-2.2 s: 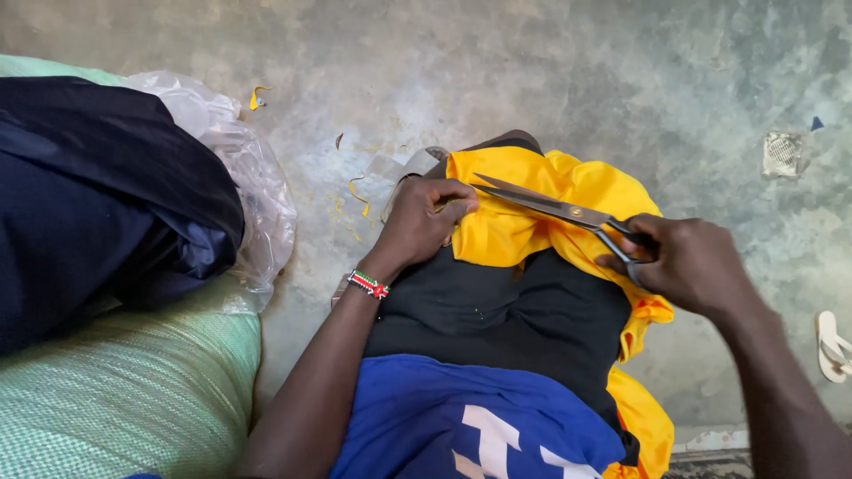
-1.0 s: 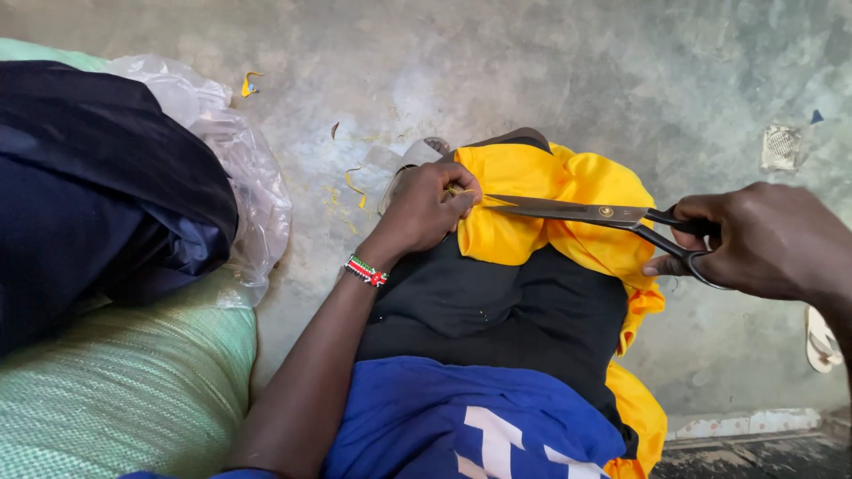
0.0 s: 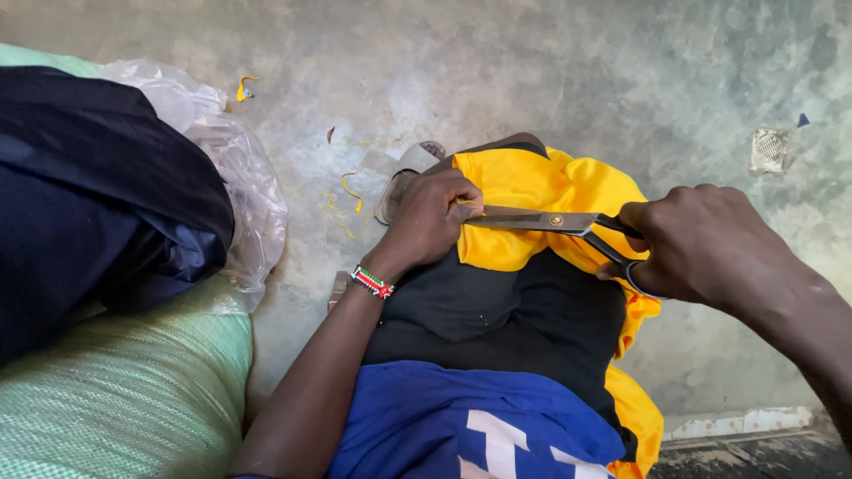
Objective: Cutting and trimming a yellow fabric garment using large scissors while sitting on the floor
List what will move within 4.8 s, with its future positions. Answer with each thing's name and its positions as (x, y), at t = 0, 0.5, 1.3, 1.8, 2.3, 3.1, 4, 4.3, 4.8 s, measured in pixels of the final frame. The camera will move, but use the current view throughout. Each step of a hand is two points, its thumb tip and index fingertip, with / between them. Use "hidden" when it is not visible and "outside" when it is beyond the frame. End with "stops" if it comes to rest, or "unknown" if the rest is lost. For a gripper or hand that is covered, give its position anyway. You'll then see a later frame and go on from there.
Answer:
large black-handled scissors: (559, 221) (547, 219) (597, 220) (590, 211) (569, 214) (599, 218) (579, 230) (572, 234) (446, 177)
left hand: (468, 210)/(473, 210) (465, 199)/(466, 198) (466, 203)/(468, 203) (462, 193)/(464, 195) (458, 192)/(457, 194) (484, 235)/(489, 215) (471, 210)/(471, 210) (470, 208)/(472, 206) (388, 162)/(379, 149)
right hand: (632, 273)/(651, 244) (607, 262)/(639, 247) (650, 276)/(696, 264) (642, 268)/(696, 258) (634, 259)/(662, 248) (631, 277)/(688, 273) (636, 292)/(683, 268) (657, 273)/(670, 267) (458, 260)/(492, 245)

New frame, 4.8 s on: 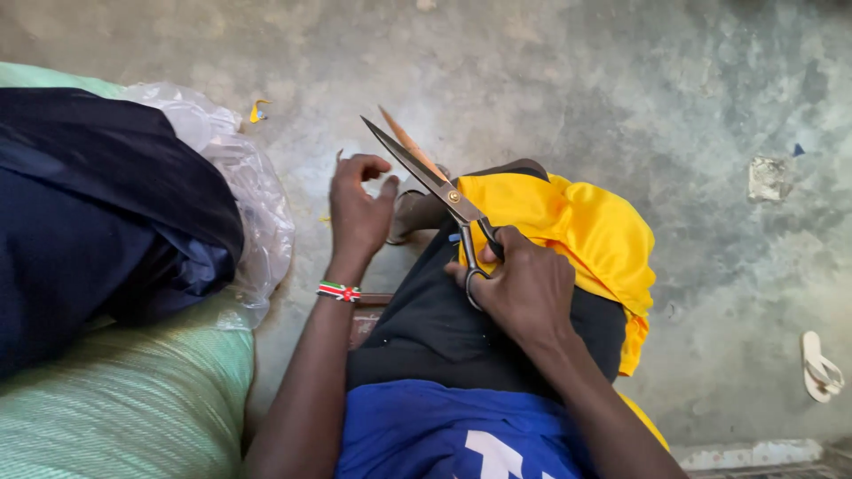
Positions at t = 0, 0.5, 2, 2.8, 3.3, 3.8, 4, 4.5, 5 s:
large black-handled scissors: (453, 198) (584, 155) (560, 193) (589, 252) (615, 264) (603, 262) (597, 259) (591, 259) (590, 184)
yellow fabric garment: (575, 233) (558, 231) (560, 239) (575, 244) (586, 241) (581, 244) (582, 242) (578, 237) (564, 236)
left hand: (397, 182)/(389, 171) (502, 225)/(527, 195) (485, 196)/(487, 197) (491, 203)/(495, 203) (495, 237)/(495, 229) (490, 220)/(491, 230) (487, 222)/(489, 229) (487, 227)/(485, 228) (388, 192)/(387, 197)
right hand: (463, 278)/(496, 265) (552, 235)/(571, 228) (583, 257)/(591, 251) (628, 309)/(666, 300) (633, 334)/(701, 338) (630, 332)/(695, 329) (630, 330)/(700, 324) (636, 330)/(684, 306) (599, 262)/(640, 271)

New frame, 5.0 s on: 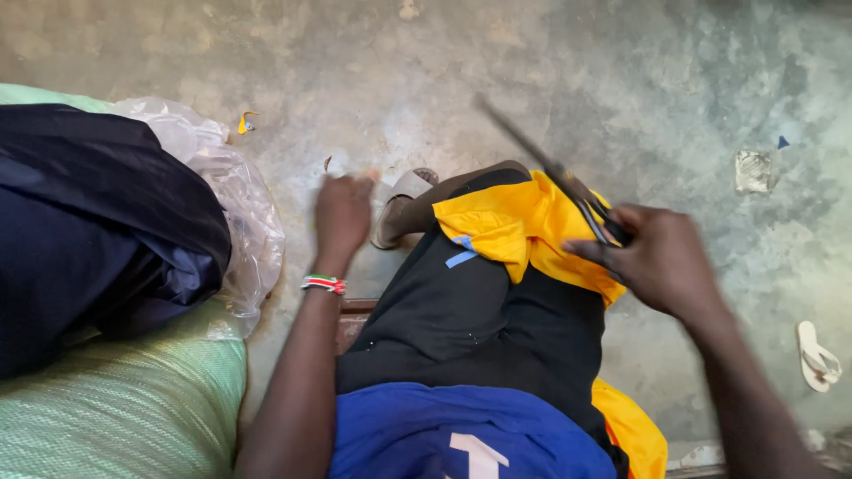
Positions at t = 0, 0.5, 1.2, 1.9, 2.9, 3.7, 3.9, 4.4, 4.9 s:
large black-handled scissors: (560, 176) (556, 135) (588, 205) (476, 220) (580, 245) (560, 243) (556, 241) (556, 249) (552, 250)
yellow fabric garment: (539, 229) (538, 215) (528, 218) (582, 278) (553, 277) stops
left hand: (369, 194)/(369, 200) (459, 178)/(470, 210) (472, 192)/(438, 160) (387, 161)/(402, 142) (525, 221)/(498, 147) (525, 237)/(512, 170) (527, 244)/(515, 183) stops
right hand: (573, 252)/(614, 260) (517, 219)/(548, 216) (610, 276)/(619, 258) (472, 322)/(499, 322) (574, 309)/(610, 300) (552, 318)/(592, 302) (543, 328)/(592, 300) (545, 347)/(601, 309) (542, 337)/(604, 316)

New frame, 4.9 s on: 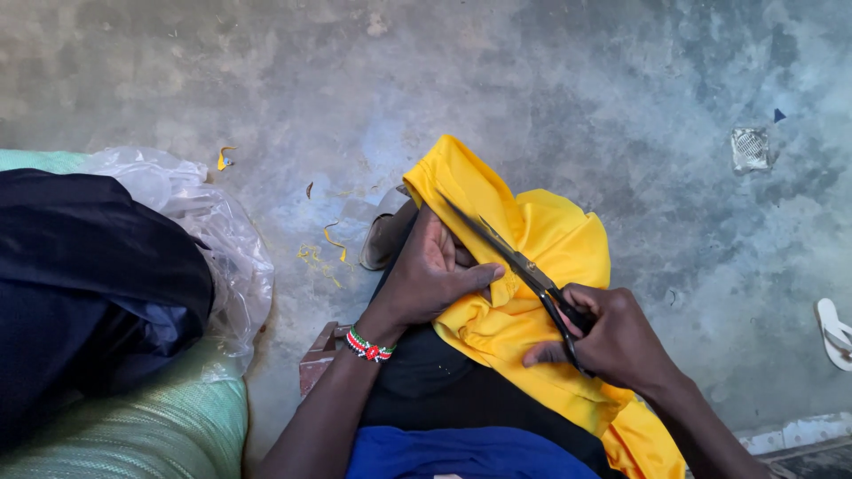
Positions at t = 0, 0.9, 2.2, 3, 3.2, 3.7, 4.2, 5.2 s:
large black-handled scissors: (527, 270) (533, 276) (563, 280) (563, 280) (566, 285) (562, 284) (568, 282) (569, 283)
yellow fabric garment: (526, 295) (525, 292) (543, 299) (539, 299) (540, 302) (537, 300) (540, 301) (545, 304)
left hand: (493, 276)/(479, 207) (488, 278)/(488, 243) (516, 245)/(508, 221) (506, 243)/(502, 220) (520, 269)/(511, 224) (515, 274)/(506, 230) (520, 263)/(520, 231) (530, 282)/(529, 248)
right hand: (525, 364)/(587, 337) (525, 364)/(589, 344) (553, 371)/(616, 358) (560, 372)/(621, 359) (551, 382)/(612, 355) (552, 377)/(612, 359) (560, 364)/(613, 363) (554, 374)/(610, 355)

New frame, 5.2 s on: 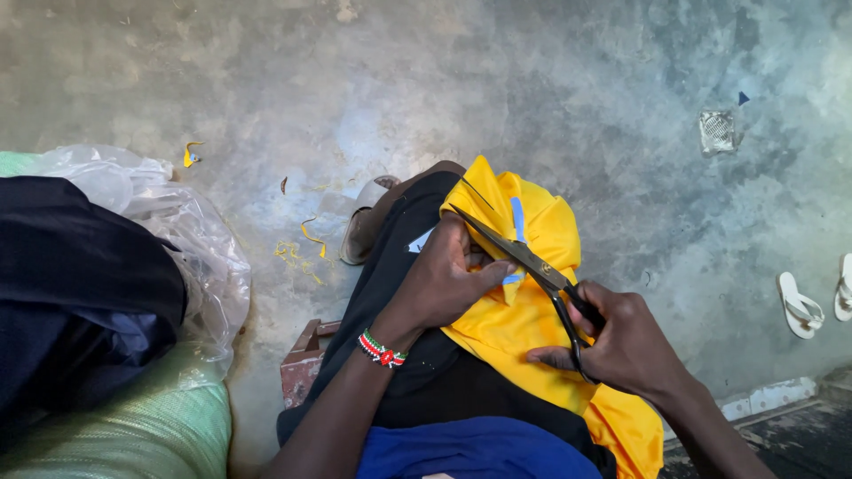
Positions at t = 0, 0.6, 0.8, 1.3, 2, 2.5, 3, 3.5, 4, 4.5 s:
large black-handled scissors: (545, 270) (559, 289) (560, 291) (562, 303) (560, 299) (556, 299) (560, 309) (551, 307) (546, 302) (547, 293)
yellow fabric garment: (522, 293) (522, 304) (531, 305) (535, 316) (533, 316) (530, 313) (545, 318) (545, 318) (543, 309) (542, 306)
left hand: (507, 271)/(505, 237) (501, 260)/(495, 232) (511, 280)/(504, 236) (514, 292)/(507, 248) (494, 283)/(492, 260) (484, 285)/(469, 248) (496, 297)/(483, 256) (499, 296)/(485, 250) (504, 298)/(483, 242) (512, 288)/(497, 241)
right hand: (533, 361)/(586, 339) (552, 379)/(599, 349) (557, 383)/(600, 348) (560, 392)/(601, 356) (566, 389)/(606, 355) (564, 388)/(617, 363) (564, 398)/(614, 375) (551, 398)/(592, 359) (547, 389)/(591, 359) (549, 376)/(595, 355)

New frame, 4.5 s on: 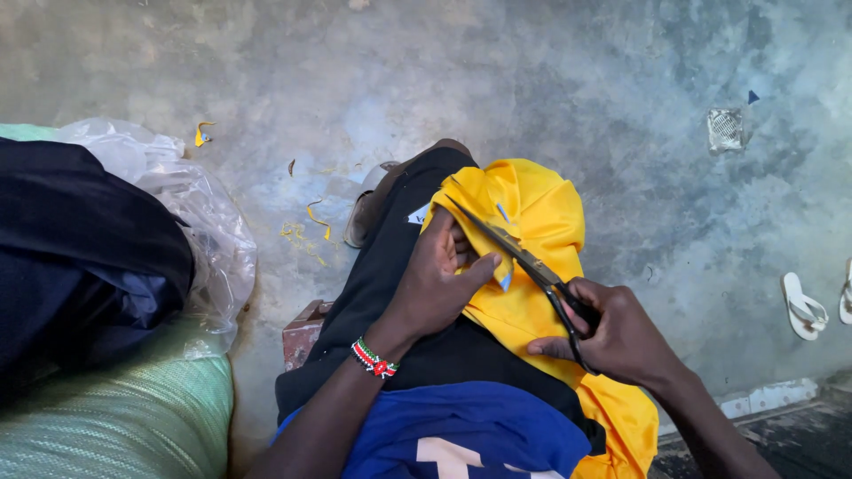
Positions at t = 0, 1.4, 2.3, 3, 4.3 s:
large black-handled scissors: (534, 267) (540, 278) (538, 269) (536, 271) (569, 223)
yellow fabric garment: (526, 277) (530, 274) (530, 276) (525, 273) (504, 249)
left hand: (497, 257)/(485, 212) (495, 270)/(480, 216) (479, 244)/(478, 211) (477, 249)/(476, 215) (433, 187)/(390, 131)
right hand: (530, 348)/(578, 330) (538, 363)/(594, 352) (537, 356)/(593, 338) (530, 355)/(587, 341) (546, 291)/(568, 287)

